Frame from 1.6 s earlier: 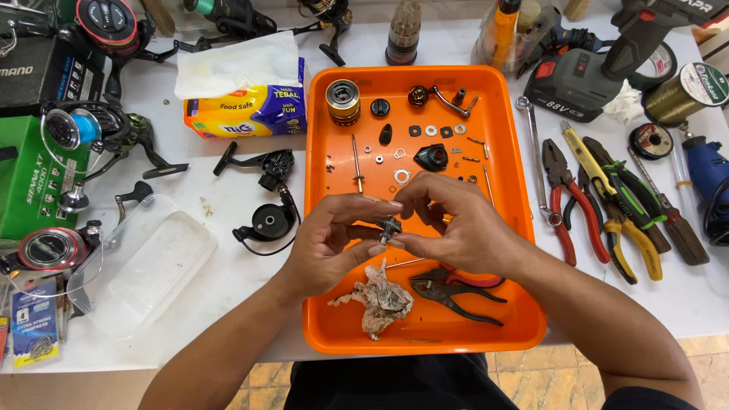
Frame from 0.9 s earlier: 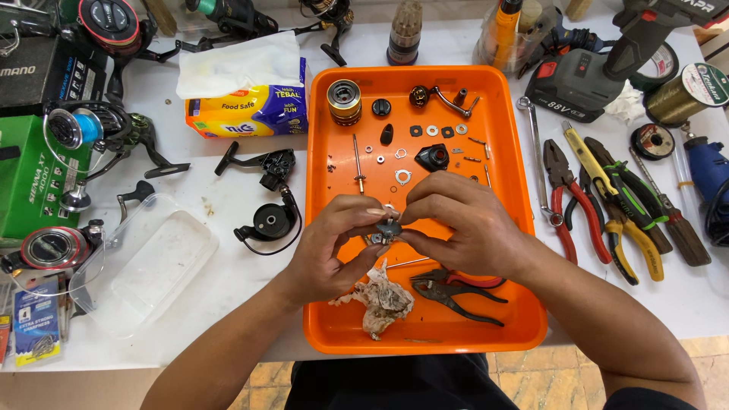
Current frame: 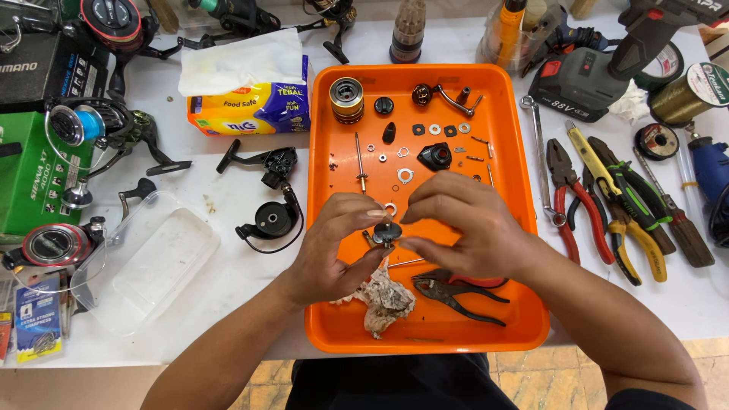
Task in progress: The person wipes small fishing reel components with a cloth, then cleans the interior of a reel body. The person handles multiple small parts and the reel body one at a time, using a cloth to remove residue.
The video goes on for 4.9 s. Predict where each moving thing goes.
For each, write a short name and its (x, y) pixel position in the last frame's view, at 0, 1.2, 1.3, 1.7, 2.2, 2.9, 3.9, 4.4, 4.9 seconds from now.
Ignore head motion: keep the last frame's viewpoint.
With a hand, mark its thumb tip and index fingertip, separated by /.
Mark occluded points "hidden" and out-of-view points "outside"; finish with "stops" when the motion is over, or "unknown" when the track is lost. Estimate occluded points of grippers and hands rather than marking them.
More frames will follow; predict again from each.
right hand: (400, 238)/(401, 221) (393, 254)/(418, 230) (401, 254)/(421, 227) (395, 254)/(422, 230) (404, 241)/(422, 220) (412, 238)/(424, 214) (399, 256)/(412, 231) (407, 233)/(421, 212) (404, 239)/(418, 217)

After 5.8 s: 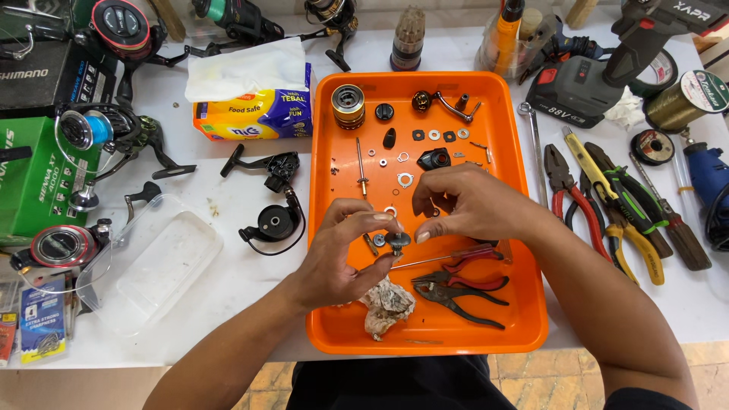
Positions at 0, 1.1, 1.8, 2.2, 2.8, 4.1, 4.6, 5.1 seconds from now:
dark round drive gear with axle: (398, 239) (398, 241) (402, 238) (400, 241) (401, 238) (392, 234) (380, 223) (373, 217)
left hand: (396, 252)/(391, 218) (398, 253)/(391, 217) (402, 252)/(399, 223) (398, 255)/(390, 219) (402, 253)/(397, 221) (392, 247)/(385, 213) (387, 237)/(372, 210) (381, 230)/(372, 209)
right hand: (411, 240)/(421, 214) (406, 239)/(418, 215) (388, 262)/(407, 235) (408, 240)/(417, 214) (391, 262)/(404, 235) (397, 238)/(404, 219) (403, 240)/(400, 223) (400, 240)/(386, 229)

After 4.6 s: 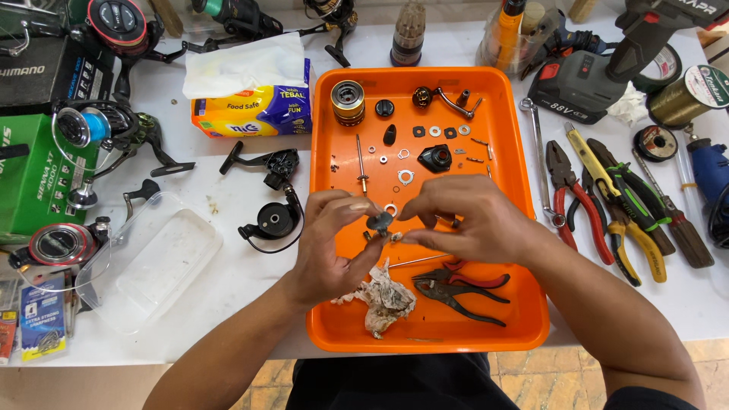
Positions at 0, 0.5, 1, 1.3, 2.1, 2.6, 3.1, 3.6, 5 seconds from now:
dark round drive gear with axle: (379, 221) (372, 215) (372, 213) (374, 215) (381, 215) (382, 213) (373, 213) (374, 213) (426, 165)
left hand: (387, 235)/(371, 208) (381, 227)/(372, 207) (379, 226)/(370, 205) (382, 227)/(375, 204) (387, 232)/(377, 205) (386, 229)/(378, 201) (380, 226)/(373, 205) (377, 226)/(375, 207) (366, 202)/(357, 176)
right hand: (403, 237)/(399, 221) (400, 238)/(386, 226) (400, 231)/(389, 225) (399, 233)/(388, 224) (401, 222)/(392, 227) (402, 221)/(401, 226) (402, 223)/(399, 226) (394, 232)/(381, 229) (433, 178)/(428, 150)

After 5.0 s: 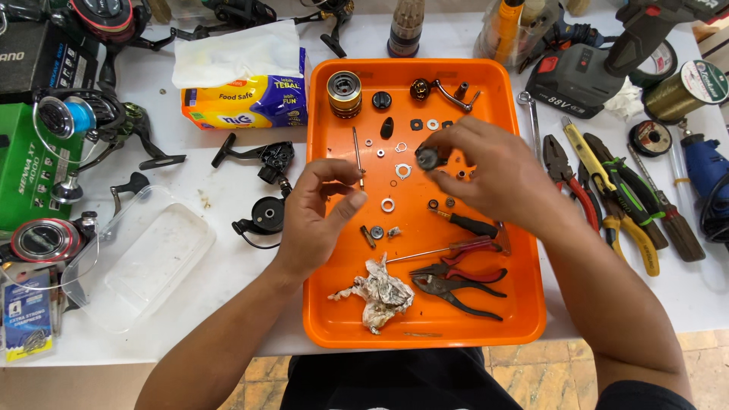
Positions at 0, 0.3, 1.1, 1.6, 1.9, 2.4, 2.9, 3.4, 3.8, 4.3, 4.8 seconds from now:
dark round drive gear with axle: (427, 158) (427, 172) (429, 178) (431, 183) hidden hidden hidden hidden hidden hidden hidden
thin metal spool shaft with small gear: (358, 156) (358, 156) (358, 156) (358, 156) (358, 156) (358, 156) (358, 156) (357, 157) (366, 133) (362, 154) (387, 170)
crumpled white wiping tissue: (386, 292) (386, 292) (386, 292) (382, 302) (392, 246) (383, 220) (358, 161) (350, 172) (363, 158) (414, 153) (380, 195)
left hand: (365, 196)/(355, 169) (342, 175)/(342, 168) (320, 163)/(311, 147) (332, 174)/(329, 161) (368, 232)/(382, 188) (382, 216)/(372, 203) (323, 170)/(304, 140) (326, 170)/(320, 150) (358, 184)/(360, 187) (365, 190)/(376, 200) (370, 203)/(384, 210)
right hand: (433, 172)/(427, 143) (436, 180)/(430, 160) (419, 190)/(418, 167) (387, 297)/(379, 292) (405, 224)/(393, 227) (391, 223)/(384, 199) (374, 161)/(364, 152) (366, 174)/(363, 165) (380, 164)/(372, 159) (417, 151)/(420, 136) (387, 201)/(377, 191)

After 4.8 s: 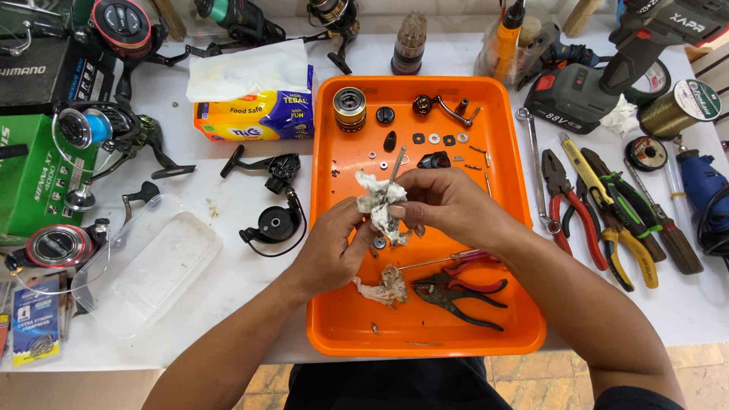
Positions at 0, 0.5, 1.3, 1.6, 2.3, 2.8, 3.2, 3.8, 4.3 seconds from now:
thin metal spool shaft with small gear: (391, 182) (406, 190) (406, 190) (392, 201) (372, 213) (377, 211) (379, 212) (382, 214) (352, 182)
crumpled white wiping tissue: (384, 206) (396, 205) (393, 204) (429, 174) (395, 216) (414, 182) (392, 223) (408, 213) (428, 203)
left hand: (374, 214)/(387, 220) (388, 221)/(383, 235) (383, 220)/(379, 229) (381, 215)/(380, 226) (374, 216)/(380, 202) (381, 219)/(380, 213) (386, 228)/(388, 232) (383, 219)/(385, 225) (355, 189)/(364, 190)
right hand: (391, 212)/(381, 202) (402, 206)/(402, 199) (399, 210)/(398, 200) (431, 175)/(432, 168) (397, 222)/(397, 219) (420, 195)/(416, 182) (395, 225)/(393, 214) (407, 212)/(413, 210) (431, 197)/(412, 181)

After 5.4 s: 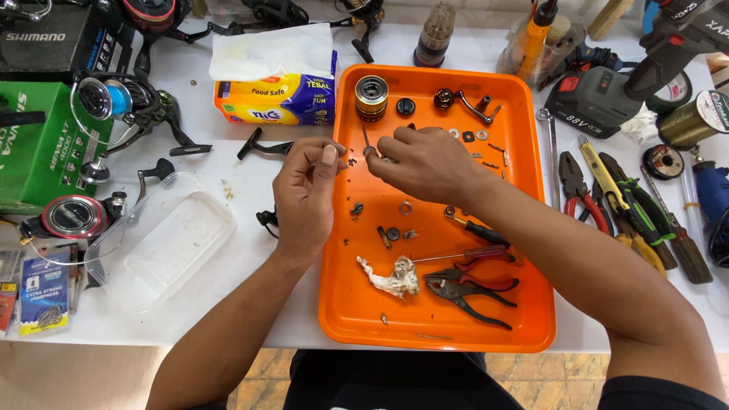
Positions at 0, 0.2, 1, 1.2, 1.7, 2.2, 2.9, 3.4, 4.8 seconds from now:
crumpled white wiping tissue: hidden hidden (380, 198) (388, 202) (402, 204) (343, 164) (358, 154) (386, 182) (395, 201)
small dark metal slider piece: (357, 210) (357, 210) (357, 210) (357, 210) (357, 210) (357, 210) (380, 198) hidden hidden
left hand: (330, 147)/(344, 168) (335, 161)/(332, 145) (356, 172)/(348, 153) (366, 171)/(360, 155) (389, 190)/(388, 185) (335, 155)/(321, 151) (345, 161)/(338, 149) (377, 180)/(376, 168) (392, 198)/(377, 169)
right hand: (377, 156)/(379, 161) (371, 167)/(376, 173) (389, 209)/(384, 191) (397, 212)/(385, 198) (406, 190)/(391, 185) (378, 216)/(369, 192) (387, 204)/(385, 190) (395, 179)/(395, 173) (405, 204)/(404, 193)

